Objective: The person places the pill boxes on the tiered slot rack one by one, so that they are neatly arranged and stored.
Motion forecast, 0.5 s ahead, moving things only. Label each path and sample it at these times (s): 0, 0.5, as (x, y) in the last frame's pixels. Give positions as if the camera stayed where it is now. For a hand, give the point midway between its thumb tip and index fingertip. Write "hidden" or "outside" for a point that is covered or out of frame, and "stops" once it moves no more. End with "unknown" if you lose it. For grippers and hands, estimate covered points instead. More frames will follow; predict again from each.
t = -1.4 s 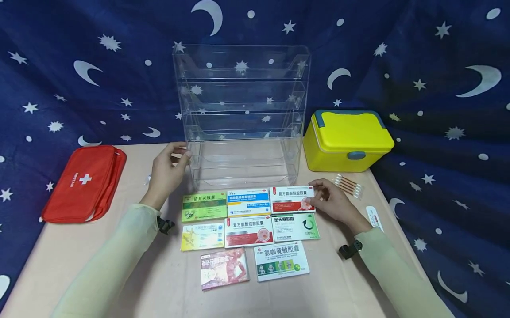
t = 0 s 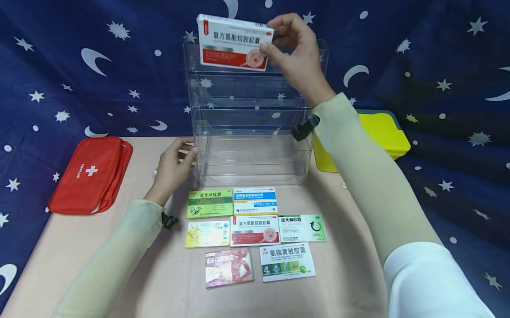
red and white pill box: (234, 43) (220, 47)
right hand: (270, 34) (249, 26)

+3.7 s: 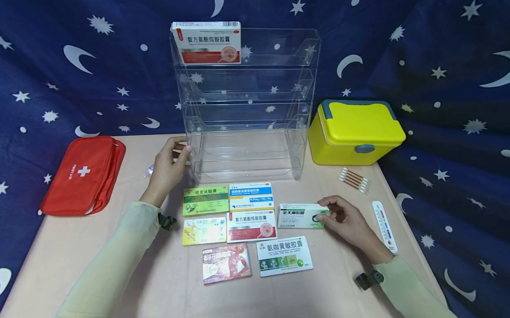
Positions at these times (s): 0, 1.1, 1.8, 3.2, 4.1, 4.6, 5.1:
white and green pill box with a ring arrow logo: (304, 216) (281, 58) (282, 25) (284, 44) stops
right hand: (325, 212) (314, 48) (315, 6) (319, 23) (302, 238) (301, 251) (301, 243)

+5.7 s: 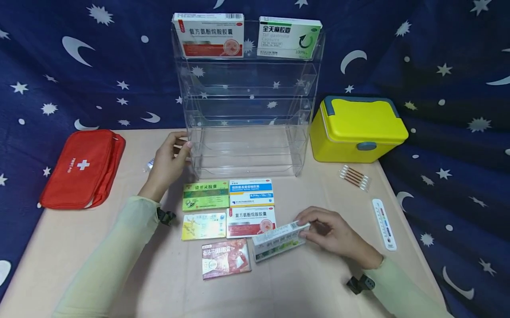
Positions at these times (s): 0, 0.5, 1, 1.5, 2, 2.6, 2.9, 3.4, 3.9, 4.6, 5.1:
white pill box with a green picture strip: (280, 240) (242, 115) (208, 54) (210, 68) (212, 75) stops
right hand: (304, 232) (271, 108) (235, 39) (235, 55) (234, 60) (237, 63) (249, 86) (242, 222) (239, 255) (245, 260) (247, 250)

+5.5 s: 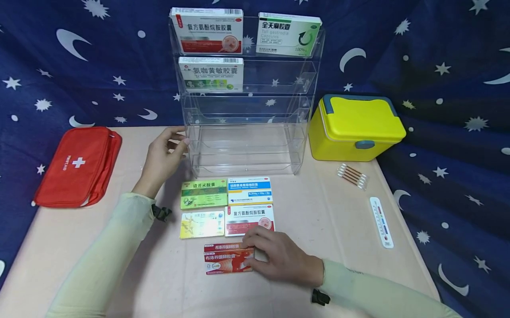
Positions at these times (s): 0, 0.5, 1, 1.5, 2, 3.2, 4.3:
small red pill box: (229, 259) (236, 227) (282, 75) (277, 59) (276, 68) (280, 72) (280, 72)
right hand: (246, 259) (253, 220) (306, 68) (298, 42) (296, 54) (273, 155) (276, 214)

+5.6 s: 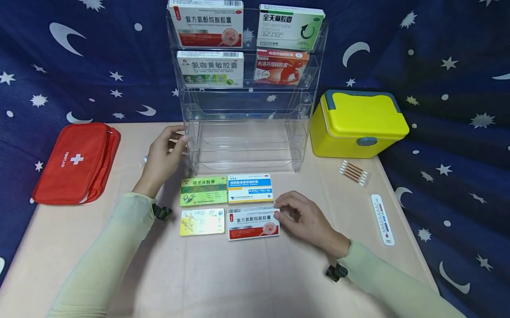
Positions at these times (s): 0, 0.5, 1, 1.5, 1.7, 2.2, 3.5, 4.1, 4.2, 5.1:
red and white pill box: (253, 223) (253, 229) (253, 228) (242, 155) (231, 116) (221, 87) (214, 103) stops
right hand: (280, 215) (283, 229) (280, 225) (274, 149) (265, 110) (253, 73) (240, 92) (263, 152) (263, 169) (273, 188)

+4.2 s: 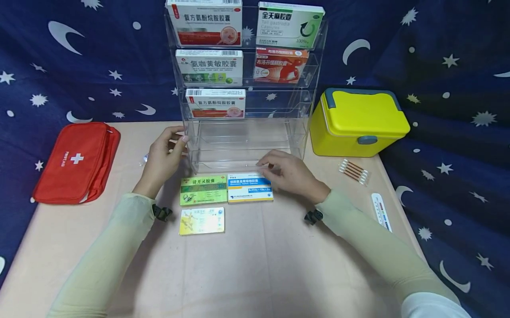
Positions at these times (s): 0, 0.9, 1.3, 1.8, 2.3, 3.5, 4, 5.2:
blue and white pill box: (250, 188) (254, 195) (254, 195) (259, 188) (260, 192) (275, 80) (278, 92) (281, 100)
right hand: (262, 168) (273, 187) (275, 188) (282, 182) (285, 192) (309, 67) (305, 77) (275, 128)

